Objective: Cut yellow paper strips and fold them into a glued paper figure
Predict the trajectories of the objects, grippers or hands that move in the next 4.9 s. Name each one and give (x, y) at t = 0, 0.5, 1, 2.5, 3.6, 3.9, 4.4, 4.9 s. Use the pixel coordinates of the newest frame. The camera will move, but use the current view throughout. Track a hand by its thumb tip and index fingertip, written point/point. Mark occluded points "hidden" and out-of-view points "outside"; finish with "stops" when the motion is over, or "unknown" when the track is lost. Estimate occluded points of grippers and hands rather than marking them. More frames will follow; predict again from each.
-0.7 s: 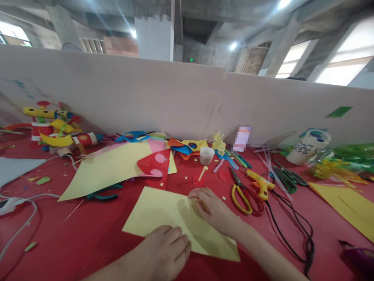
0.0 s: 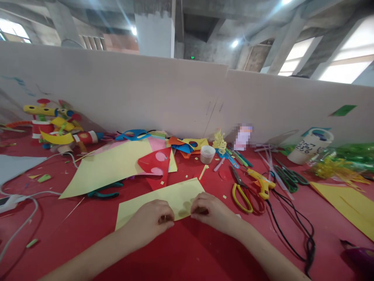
left hand: (171, 222)/(173, 224) (164, 218)/(163, 224) (163, 218)/(159, 223) (184, 228)/(189, 214) (183, 228)/(190, 212) (183, 228)/(190, 212) (177, 225)/(185, 214) (168, 217)/(171, 216)
right hand: (193, 216)/(192, 216) (202, 204)/(204, 206) (201, 202)/(207, 203) (204, 192)/(203, 187) (206, 200)/(206, 176) (215, 194)/(211, 181) (194, 210)/(190, 211) (195, 210)/(186, 214)

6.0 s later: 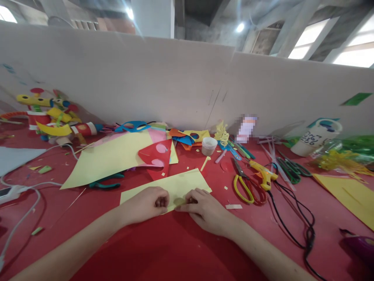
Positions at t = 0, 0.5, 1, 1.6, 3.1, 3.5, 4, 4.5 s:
left hand: (164, 209)/(166, 210) (156, 212)/(157, 216) (152, 213)/(154, 217) (150, 218)/(149, 220) (132, 225)/(136, 221) (122, 230)/(130, 220) (114, 235)/(128, 220) (114, 234)/(128, 218)
right hand: (190, 211)/(174, 210) (188, 210)/(172, 211) (188, 211)/(171, 211) (173, 225)/(157, 217) (165, 226)/(151, 224) (165, 227)/(151, 223) (166, 226)/(153, 221) (206, 206)/(194, 201)

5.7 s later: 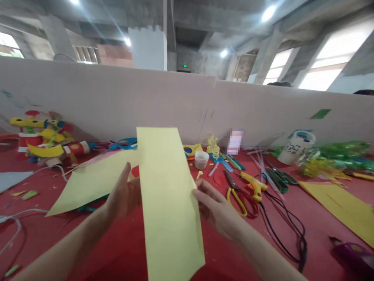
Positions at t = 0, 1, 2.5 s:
pale yellow rectangular paper sheet: (169, 199) (172, 221) (174, 220)
left hand: (137, 164)/(162, 173) (171, 204)/(176, 199) (168, 197)/(172, 193)
right hand: (195, 191)/(196, 193) (191, 194)/(192, 200) (192, 193)/(192, 202)

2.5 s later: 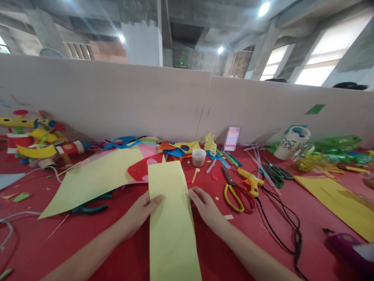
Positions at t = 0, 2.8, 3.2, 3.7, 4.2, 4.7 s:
pale yellow rectangular paper sheet: (171, 219) (130, 166) (135, 168) stops
yellow-handled scissors: (231, 191) hidden (205, 211) stops
left hand: (165, 196)/(169, 191) (137, 172)/(139, 169) (139, 174)/(142, 170) stops

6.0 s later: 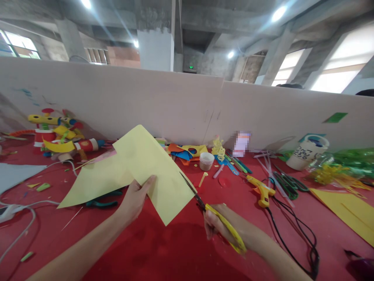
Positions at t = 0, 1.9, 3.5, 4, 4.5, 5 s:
pale yellow rectangular paper sheet: (153, 170) (158, 173) (164, 183) (164, 181) (166, 186) (166, 186)
left hand: (155, 176)/(157, 170) (159, 180)/(161, 173) (162, 184)/(165, 177) (159, 182)/(163, 177) (163, 186)/(166, 178) (163, 186)/(168, 181)
right hand: (205, 212)/(210, 238) (202, 213)/(211, 221) (203, 214)/(208, 223) (203, 214)/(212, 223) (203, 214)/(207, 227) (203, 213)/(212, 222)

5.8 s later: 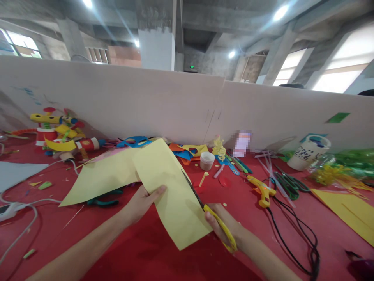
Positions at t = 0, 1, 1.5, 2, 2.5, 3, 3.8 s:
pale yellow rectangular paper sheet: (171, 190) (171, 194) (174, 198) (173, 197) (173, 197) (175, 201) (175, 205)

